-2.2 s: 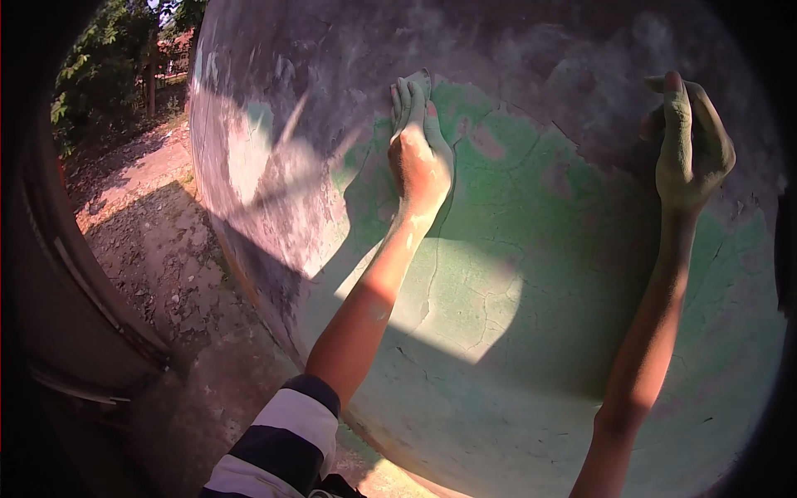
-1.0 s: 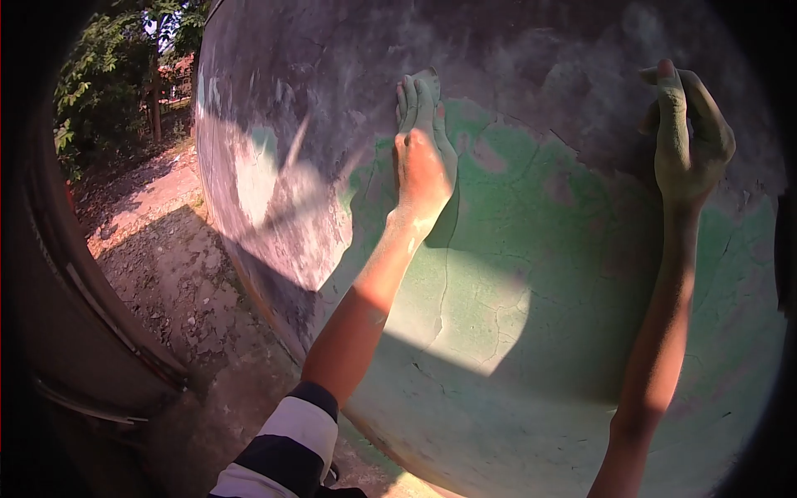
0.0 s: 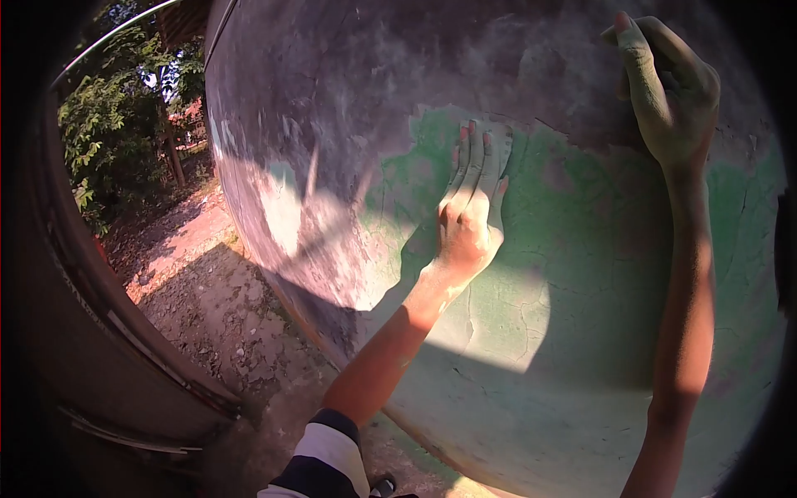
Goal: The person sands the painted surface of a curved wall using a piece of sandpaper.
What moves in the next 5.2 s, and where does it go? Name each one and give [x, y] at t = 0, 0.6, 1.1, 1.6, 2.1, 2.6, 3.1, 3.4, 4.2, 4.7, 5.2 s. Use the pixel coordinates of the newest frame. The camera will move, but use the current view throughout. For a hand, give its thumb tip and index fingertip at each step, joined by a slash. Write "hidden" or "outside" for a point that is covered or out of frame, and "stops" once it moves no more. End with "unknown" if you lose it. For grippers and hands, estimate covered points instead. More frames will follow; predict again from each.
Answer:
small piece of sandpaper: [491, 138] [415, 135] [378, 195] [359, 235] [356, 239] [353, 255] [372, 275] [418, 259] [427, 261] [436, 207] [434, 107]
left hand: [474, 172]/[470, 125] [430, 178]/[427, 142] [391, 212]/[383, 194] [376, 241]/[364, 220] [368, 243]/[354, 225] [366, 258]/[355, 240] [392, 281]/[382, 264] [426, 280]/[415, 255] [436, 280]/[427, 251] [439, 219]/[428, 183] [442, 139]/[431, 103]
right hand: [623, 31]/[612, 28] [638, 29]/[633, 58] [624, 37]/[611, 22] [637, 26]/[632, 59] [622, 33]/[617, 31] [624, 31]/[627, 65] [612, 43]/[605, 36] [610, 45]/[601, 42] [562, 59]/[569, 62] [562, 56]/[577, 72] [560, 53]/[585, 75]

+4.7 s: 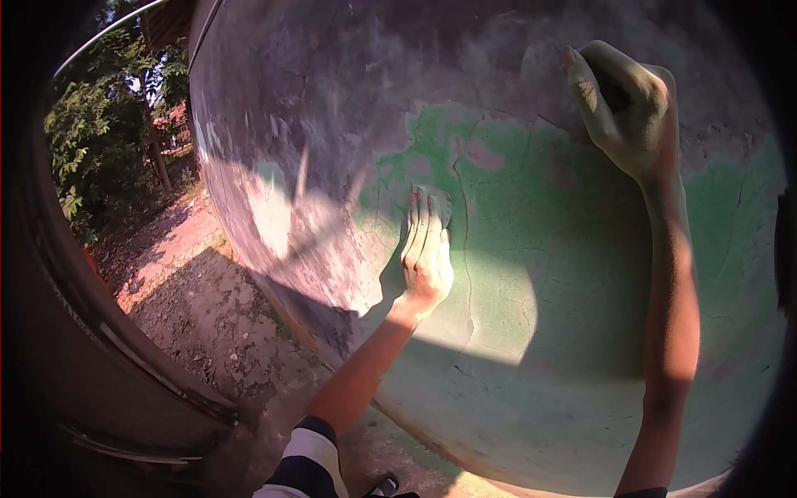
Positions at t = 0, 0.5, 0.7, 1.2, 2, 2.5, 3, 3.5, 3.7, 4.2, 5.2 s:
small piece of sandpaper: [435, 205] [433, 104] [459, 131] [506, 135] [593, 177] [631, 106] [671, 135] [669, 165] [646, 208] [711, 223] [662, 159]
left hand: [437, 217]/[426, 181] [441, 137]/[429, 100] [461, 158]/[452, 116] [500, 174]/[504, 120] [590, 214]/[594, 164] [628, 168]/[637, 113] [641, 203]/[674, 145] [640, 219]/[667, 169] [617, 245]/[657, 199] [684, 256]/[718, 214] [642, 228]/[663, 170]
right hand: [568, 56]/[582, 71] [567, 53]/[590, 75] [569, 54]/[588, 76] [569, 52]/[585, 72] [726, 94]/[719, 114] [727, 88]/[722, 108] [731, 89]/[720, 110] unknown

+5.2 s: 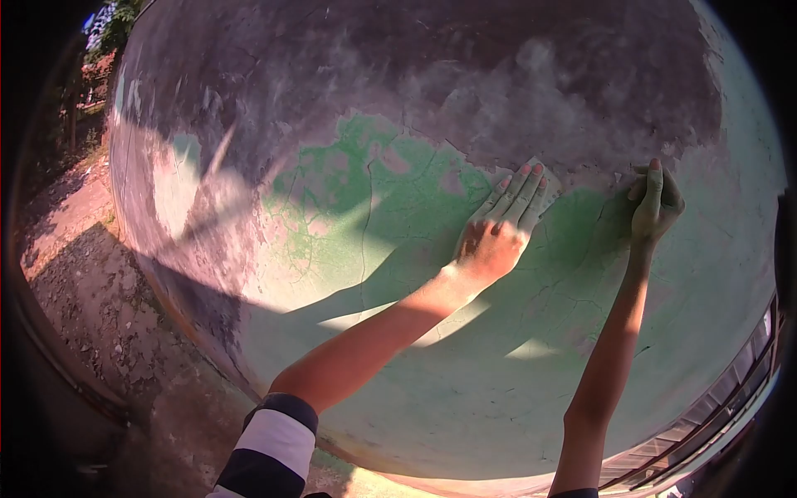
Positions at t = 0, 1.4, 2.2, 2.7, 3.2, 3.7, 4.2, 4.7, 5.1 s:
small piece of sandpaper: [537, 182] [367, 149] [309, 140] [341, 134] [362, 228] [336, 204] [305, 176] [313, 173] [314, 263]
left hand: [514, 228]/[536, 189] [373, 182]/[373, 147] [314, 178]/[316, 136] [353, 183]/[358, 154] [341, 230]/[354, 204] [322, 207]/[326, 178] [298, 196]/[303, 170] [306, 208]/[317, 183] [295, 265]/[316, 256]
right hand: [655, 160]/[637, 166] [663, 162]/[646, 162] [659, 161]/[644, 161] [591, 182]/[577, 185] [407, 217]/[403, 225] [384, 251]/[381, 258] [362, 260]/[354, 265] [336, 284]/[329, 289] [302, 286]/[310, 282]

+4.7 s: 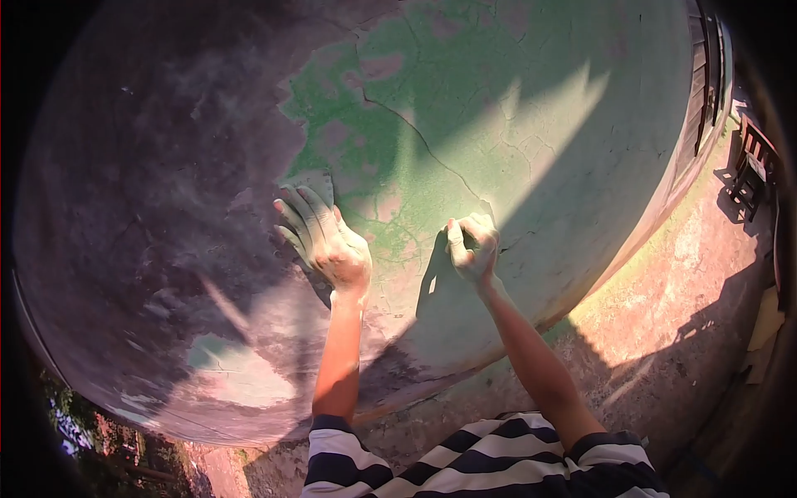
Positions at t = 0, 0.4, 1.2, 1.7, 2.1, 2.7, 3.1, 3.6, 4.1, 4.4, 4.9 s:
small piece of sandpaper: [313, 190] [411, 239] [395, 200] [388, 180] [389, 185] [391, 185] [394, 204] [419, 155] [408, 99] [413, 52] [442, 53]
left hand: [351, 217]/[328, 190] [401, 262]/[405, 232] [218, 139]/[221, 125] [230, 161]/[230, 157] [288, 210]/[281, 201] [274, 154]/[269, 140] [314, 129]/[304, 116] [367, 168]/[366, 154] [342, 144]/[344, 131] [437, 202]/[428, 181] [404, 106]/[396, 105]
right hand: [449, 223]/[450, 234] [432, 263]/[435, 251] [403, 225]/[394, 213] [397, 208]/[380, 169] [390, 213]/[381, 178] [390, 212]/[385, 176] [395, 219]/[384, 185] [425, 182]/[411, 143] [421, 123]/[408, 78] [428, 87]/[416, 42] [458, 69]/[451, 29]

